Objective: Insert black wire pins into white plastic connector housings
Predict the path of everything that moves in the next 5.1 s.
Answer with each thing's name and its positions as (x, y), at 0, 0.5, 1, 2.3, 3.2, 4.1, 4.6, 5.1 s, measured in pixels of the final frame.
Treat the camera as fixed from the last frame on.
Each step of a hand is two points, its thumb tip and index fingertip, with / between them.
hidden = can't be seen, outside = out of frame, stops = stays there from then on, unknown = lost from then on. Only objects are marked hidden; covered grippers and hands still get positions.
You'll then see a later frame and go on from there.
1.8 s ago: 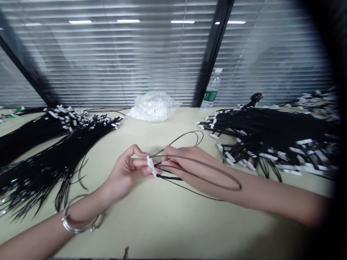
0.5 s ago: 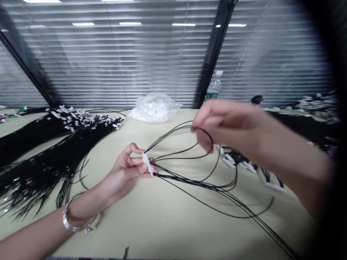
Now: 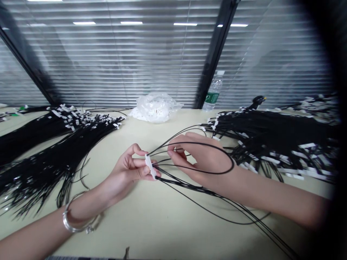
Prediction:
white connector housing with black wires: (151, 167) (151, 167) (155, 173) (150, 164) stops
left hand: (152, 168)/(144, 157) (152, 169)/(145, 159) (157, 173)/(151, 164) (152, 165)/(145, 156) (151, 161)/(147, 152) (153, 164)/(153, 154) (152, 161)/(152, 156) (152, 162)/(146, 152)
right hand: (174, 155)/(171, 155) (177, 157)/(172, 156) (172, 164)/(169, 168) (195, 145)/(182, 129) (180, 149)/(175, 150) (175, 148)/(163, 154) (197, 125)/(183, 120) unknown

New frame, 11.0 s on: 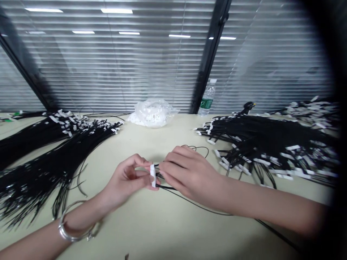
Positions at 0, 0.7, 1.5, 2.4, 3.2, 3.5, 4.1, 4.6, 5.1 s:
white connector housing with black wires: (153, 176) (154, 176) (152, 171) (146, 166) (144, 163) (145, 163) (150, 171) (152, 174) (154, 175)
left hand: (153, 180)/(149, 170) (153, 181)/(151, 173) (153, 173)/(150, 162) (148, 166)/(144, 153) (145, 162)/(142, 151) (146, 162)/(143, 151) (151, 171)/(148, 159) (153, 174)/(149, 163) (154, 174)/(149, 165)
right hand: (165, 174)/(166, 175) (168, 177)/(168, 178) (187, 142)/(179, 139) (177, 177)/(167, 178) unknown

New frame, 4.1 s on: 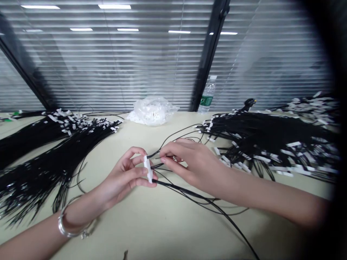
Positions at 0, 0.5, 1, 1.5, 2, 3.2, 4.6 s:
white connector housing with black wires: (148, 169) (151, 172) (152, 172) (153, 172) (153, 172) (152, 167) (146, 159)
left hand: (149, 169)/(146, 157) (151, 172)/(148, 160) (153, 172)/(148, 163) (153, 171)/(149, 162) (152, 172)/(149, 162) (153, 168)/(149, 157) (145, 158)/(143, 149)
right hand: (165, 159)/(163, 161) (164, 163)/(165, 164) (168, 162)/(168, 166) (168, 162)/(167, 165) (166, 164)/(168, 167) (186, 124)/(182, 127) (184, 134)/(177, 118)

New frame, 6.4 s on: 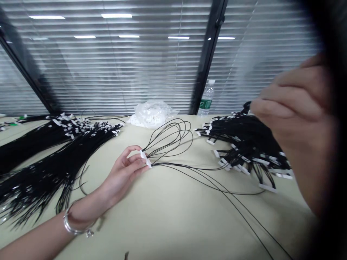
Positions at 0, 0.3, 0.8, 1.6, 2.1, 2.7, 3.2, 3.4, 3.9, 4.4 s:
white connector housing with black wires: (146, 159) (148, 162) (151, 168) (154, 169) (149, 164) (145, 157) (138, 155) (144, 158) (150, 172) (151, 175)
left hand: (146, 160)/(142, 151) (148, 163)/(145, 154) (150, 171)/(147, 161) (152, 171)/(150, 160) (149, 164)/(146, 154) (142, 158)/(140, 148) (138, 156)/(136, 149) (144, 160)/(141, 151) (151, 174)/(147, 162) (152, 176)/(147, 165)

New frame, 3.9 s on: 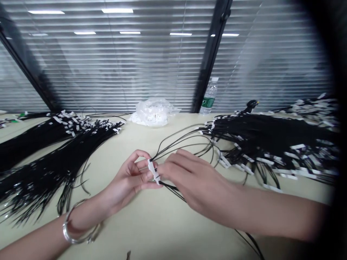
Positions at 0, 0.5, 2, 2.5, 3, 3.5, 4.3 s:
right hand: (177, 180)/(160, 183) (175, 176)/(168, 178) (175, 175)/(169, 178) (176, 172)/(169, 174) (175, 175)/(171, 180) (171, 176)/(169, 181) (174, 176)/(175, 179)

